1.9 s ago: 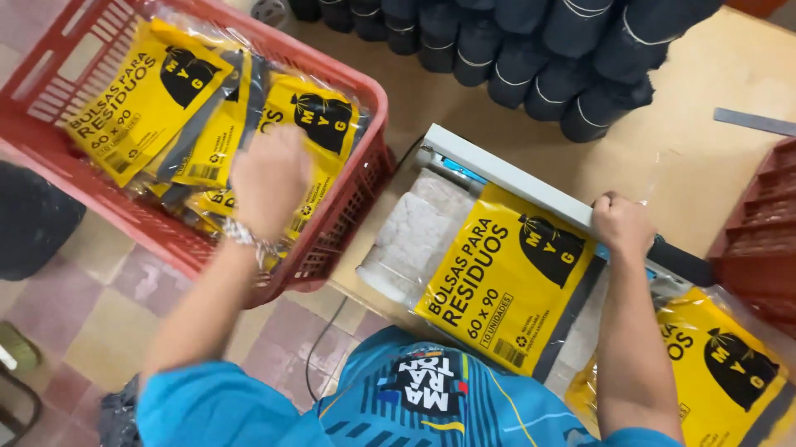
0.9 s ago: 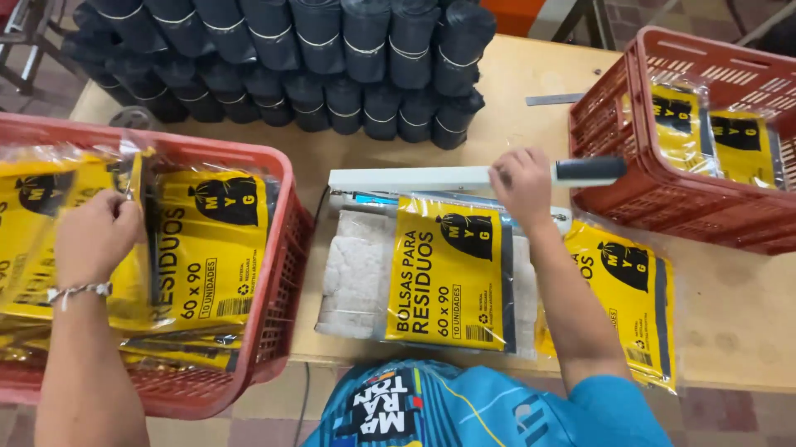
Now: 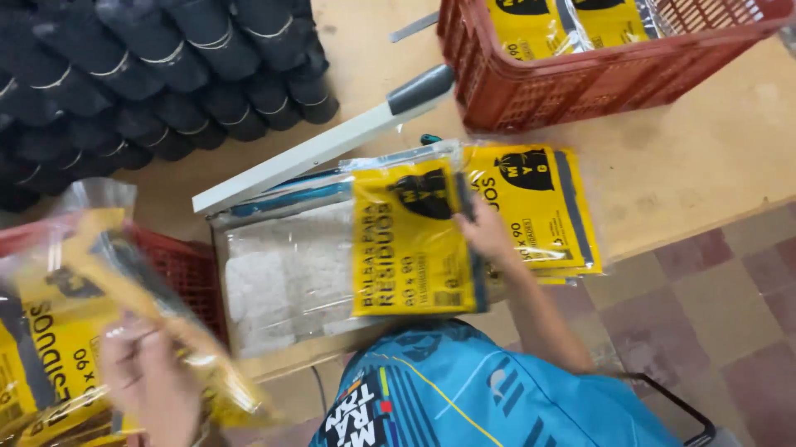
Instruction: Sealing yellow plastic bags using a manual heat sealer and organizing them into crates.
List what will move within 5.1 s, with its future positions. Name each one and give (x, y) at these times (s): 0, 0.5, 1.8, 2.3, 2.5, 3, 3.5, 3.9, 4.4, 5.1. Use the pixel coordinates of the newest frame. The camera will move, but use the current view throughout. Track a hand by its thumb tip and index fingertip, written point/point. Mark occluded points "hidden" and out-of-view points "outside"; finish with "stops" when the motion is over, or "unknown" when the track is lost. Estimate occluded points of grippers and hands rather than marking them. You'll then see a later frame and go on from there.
heat sealer lever arm: (326, 147) (326, 147) (326, 147) (326, 147) (329, 148) (340, 170) (340, 171) (343, 175) (345, 169) (336, 144)
yellow bag packet: (417, 238) (516, 210) (501, 208) (517, 206) stops
yellow bag packet: (149, 317) (370, 237) (356, 251) (356, 247) (357, 248) (364, 253) (355, 255) (355, 255) (355, 255) (351, 248)
left hand: (163, 328)/(168, 329) (374, 237)/(364, 233) (280, 213)/(278, 215) (281, 210)/(278, 213) (279, 208)/(278, 215) (277, 212)/(273, 213) (69, 325)/(70, 334) (18, 378)/outside outside outside
right hand: (456, 214)/(456, 198) (486, 195)/(496, 177) (410, 226)/(408, 200) (447, 186)/(450, 174) (377, 113)/(391, 118) (358, 151)/(376, 142) (351, 155)/(367, 145) (351, 159)/(370, 150) (365, 153)/(385, 142) (377, 219)/(383, 216)

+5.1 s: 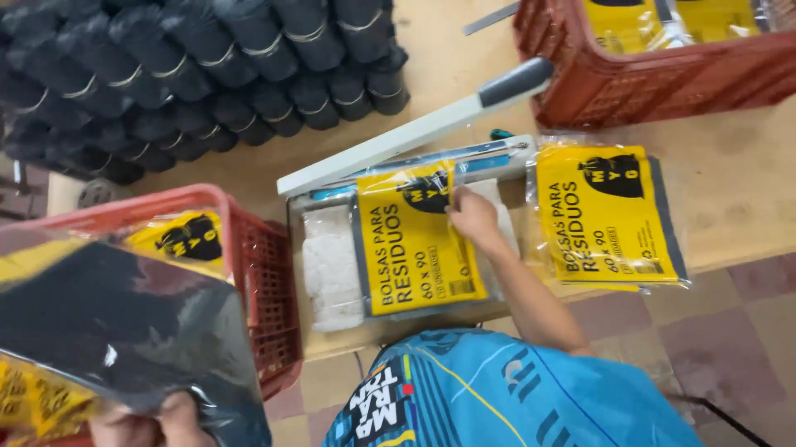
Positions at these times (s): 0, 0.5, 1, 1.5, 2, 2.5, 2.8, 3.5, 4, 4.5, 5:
heat sealer lever arm: (417, 132) (417, 132) (417, 132) (417, 132) (410, 145) (410, 162) (411, 161) (417, 163) (420, 149) (411, 141) (411, 141)
yellow bag packet: (418, 238) (569, 218) (599, 208) (599, 208) (599, 208) (599, 208) (599, 208) (599, 208) (599, 208) (599, 208) hidden
yellow bag packet: (131, 335) (399, 250) (424, 240) (423, 243) (415, 242) (423, 244) (423, 244) (423, 244) (423, 244) (404, 245) (568, 210)
yellow bag packet: hidden hidden hidden (74, 324) (74, 324) (74, 324) (71, 324) (68, 324) (45, 333) (32, 306) hidden
left hand: (182, 395)/(148, 397) (424, 254)/(421, 242) (372, 218)/(355, 211) (348, 207)/(345, 208) (342, 211)/(335, 206) (220, 302)/(210, 302) (131, 297)/(111, 295) (139, 295)/(123, 292) (141, 291)/(100, 297) (121, 277)/(108, 290) (495, 278)/(481, 250)
right hand: (448, 212)/(453, 210) (615, 199)/(622, 189) (503, 190)/(508, 180) (474, 173)/(477, 167) (401, 124)/(423, 127) (424, 145)/(426, 140) (421, 143)/(425, 146) (421, 142)/(426, 145) (416, 142)/(419, 134) (438, 216)/(445, 210) (613, 183)/(626, 183)

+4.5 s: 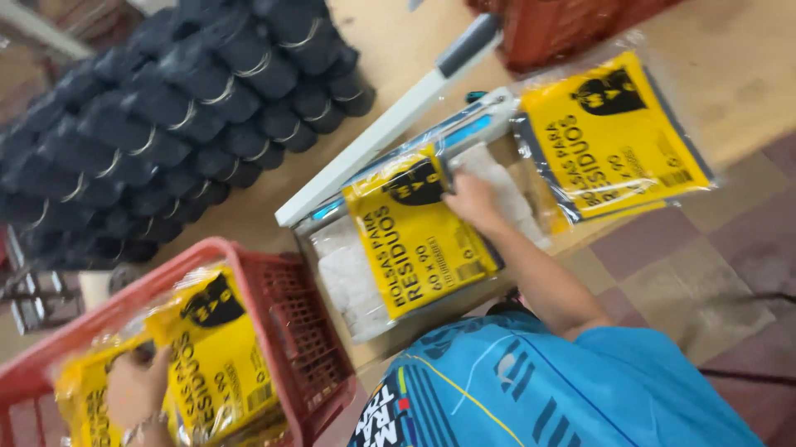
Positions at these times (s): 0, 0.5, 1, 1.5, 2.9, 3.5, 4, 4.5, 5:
yellow bag packet: (420, 233) (573, 144) hidden hidden hidden hidden hidden hidden hidden
stack of yellow bag packets: (612, 142) (612, 142) (609, 139) (618, 132) outside outside outside outside outside
left hand: (171, 348)/(164, 363) (517, 237)/(495, 214) (591, 132)/(547, 151) (617, 119)/(572, 143) outside outside outside (756, 61)/(760, 50) unknown
right hand: (442, 194)/(448, 187) (610, 101)/(624, 95) (649, 116)/(674, 121) (656, 117)/(658, 126) outside outside outside outside outside

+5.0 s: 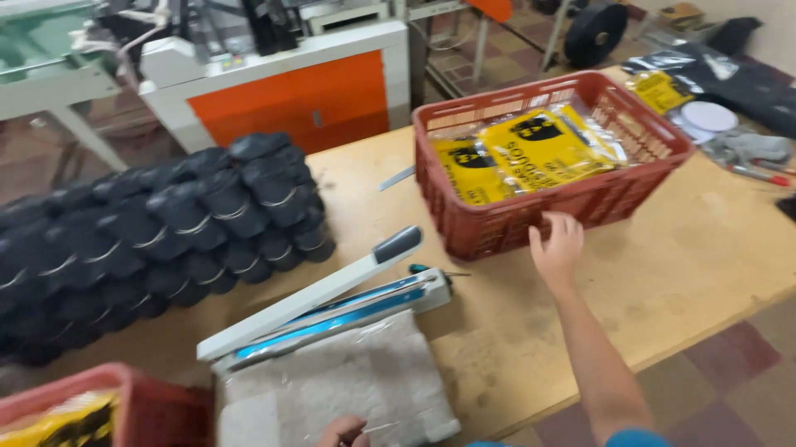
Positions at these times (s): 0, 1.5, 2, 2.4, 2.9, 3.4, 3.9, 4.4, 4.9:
heat sealer lever arm: (313, 298) (313, 298) (313, 298) (313, 298) (313, 298) (328, 291) (332, 313) stops
yellow bag packet: hidden outside outside (343, 425) (350, 399) (352, 393) (349, 399) (334, 399) (334, 399)
right hand: (534, 228)/(543, 216) outside outside/(248, 391) (358, 382)/(366, 366) (373, 309)/(382, 312) (311, 279)/(323, 277) (331, 288)/(351, 287) (320, 298)/(350, 293) (322, 298)/(352, 299)

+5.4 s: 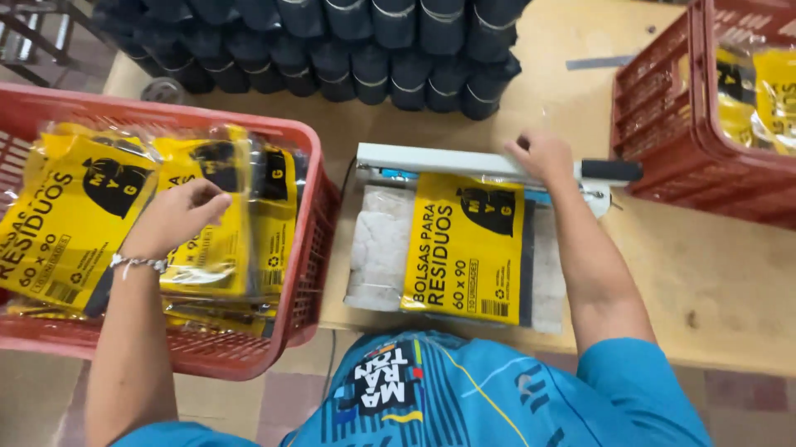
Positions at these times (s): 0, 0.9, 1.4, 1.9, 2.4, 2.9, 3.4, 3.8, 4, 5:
heat sealer lever arm: (498, 165) (513, 150) (513, 150) (513, 150) (513, 150) (513, 150) (504, 160) (483, 171) (493, 173) (494, 173)
yellow bag packet: (468, 248) (465, 250) (636, 292) (643, 278) stops
yellow bag packet: (209, 217) (229, 224) (257, 221) (516, 270) (472, 262) (476, 246) (472, 248) (472, 250) (481, 245) (481, 245)
left hand: (222, 200)/(212, 199) (211, 201)/(198, 206) (205, 205)/(179, 207) (475, 257)/(461, 232) (420, 201)/(416, 205) (417, 189)/(412, 195) (416, 190)/(410, 196) (416, 191)/(408, 191) (434, 226)/(421, 215) (121, 211)/(114, 216)
right hand: (504, 141)/(518, 150) (515, 228)/(520, 224) (683, 278)/(703, 280) (554, 277)/(561, 255) (537, 198)/(535, 207) (532, 182)/(545, 188) (504, 133)/(522, 144) (500, 143)/(510, 156) (499, 149)/(511, 160) (505, 148)/(519, 166)

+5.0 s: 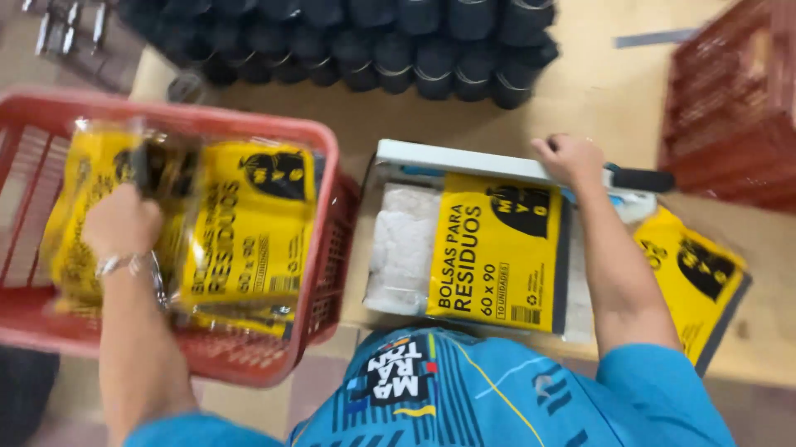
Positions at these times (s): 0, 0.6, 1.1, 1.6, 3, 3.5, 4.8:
heat sealer lever arm: (522, 168) (551, 142) (551, 142) (551, 142) (551, 142) (545, 140) (521, 162)
yellow bag packet: (500, 253) (504, 249) (493, 249) (673, 279) (691, 279) stops
yellow bag packet: (251, 223) (247, 224) (240, 221) hidden (489, 241) (491, 240) (500, 244)
yellow bag packet: (112, 205) (136, 199) (136, 199) (136, 199) (136, 199) (136, 199) (120, 189)
left hand: (147, 209)/(141, 213) (225, 190)/(200, 184) (228, 195)/(213, 195) unknown
right hand: (535, 140)/(551, 159) (546, 184)/(564, 191) (548, 246)/(562, 250) (716, 287)/(750, 285) (566, 178)/(573, 186) (553, 113)/(570, 126) (534, 138)/(547, 148)

